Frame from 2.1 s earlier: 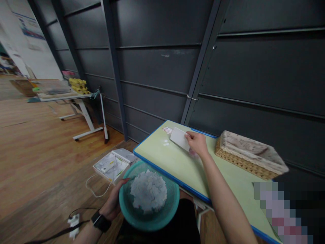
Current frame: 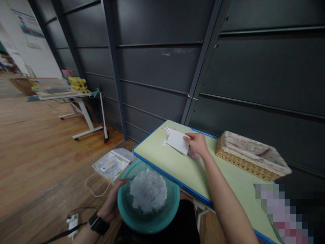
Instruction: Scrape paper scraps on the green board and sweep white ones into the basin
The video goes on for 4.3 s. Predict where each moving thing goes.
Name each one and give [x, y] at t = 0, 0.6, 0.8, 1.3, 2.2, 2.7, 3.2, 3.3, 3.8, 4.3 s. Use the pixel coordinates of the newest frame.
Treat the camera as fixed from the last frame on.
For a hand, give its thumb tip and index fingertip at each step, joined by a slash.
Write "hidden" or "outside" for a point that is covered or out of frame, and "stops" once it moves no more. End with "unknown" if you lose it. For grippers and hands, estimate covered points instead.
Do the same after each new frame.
white scraper card: [178, 141] [177, 141] [178, 140] [179, 140] [182, 135] [174, 129] [177, 133] [180, 133] [180, 134] [181, 139]
right hand: [185, 137]/[182, 137] [186, 137]/[182, 137] [186, 136]/[182, 136] [186, 137]/[183, 137] [189, 133]/[186, 131] [181, 129]/[179, 127] [183, 129]/[181, 128] [184, 129]/[182, 128] [186, 130]/[184, 129] [187, 135]/[184, 135]

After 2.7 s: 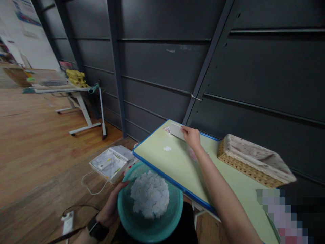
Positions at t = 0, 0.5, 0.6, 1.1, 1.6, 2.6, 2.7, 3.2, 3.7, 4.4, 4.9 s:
white scraper card: [177, 130] [179, 134] [182, 134] [183, 135] [183, 141] [181, 146] [183, 148] [183, 148] [179, 150] [179, 145] [174, 152]
right hand: [183, 130]/[181, 128] [186, 130]/[183, 129] [187, 130]/[185, 129] [189, 131]/[187, 130] [190, 137]/[187, 137] [191, 144]/[188, 141] [191, 144]/[189, 143] [191, 144]/[189, 142] [187, 146]/[185, 144] [186, 140]/[185, 138] [181, 145]/[178, 145]

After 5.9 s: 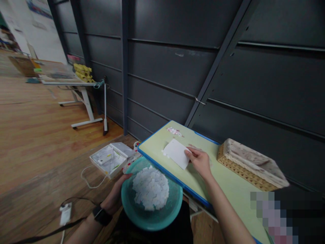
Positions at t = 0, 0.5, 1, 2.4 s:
white scraper card: [177, 153] [174, 155] [169, 159] [191, 162]
small clump of white paper scraps: [165, 154] [162, 158] [158, 163] hidden
right hand: [186, 152]/[184, 149] [184, 152]/[181, 150] [178, 156]/[176, 153] [200, 159]/[199, 157]

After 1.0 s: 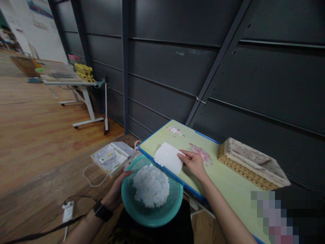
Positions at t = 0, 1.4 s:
white scraper card: [169, 158] [191, 161]
right hand: [179, 155]/[176, 152] [201, 158]/[199, 156]

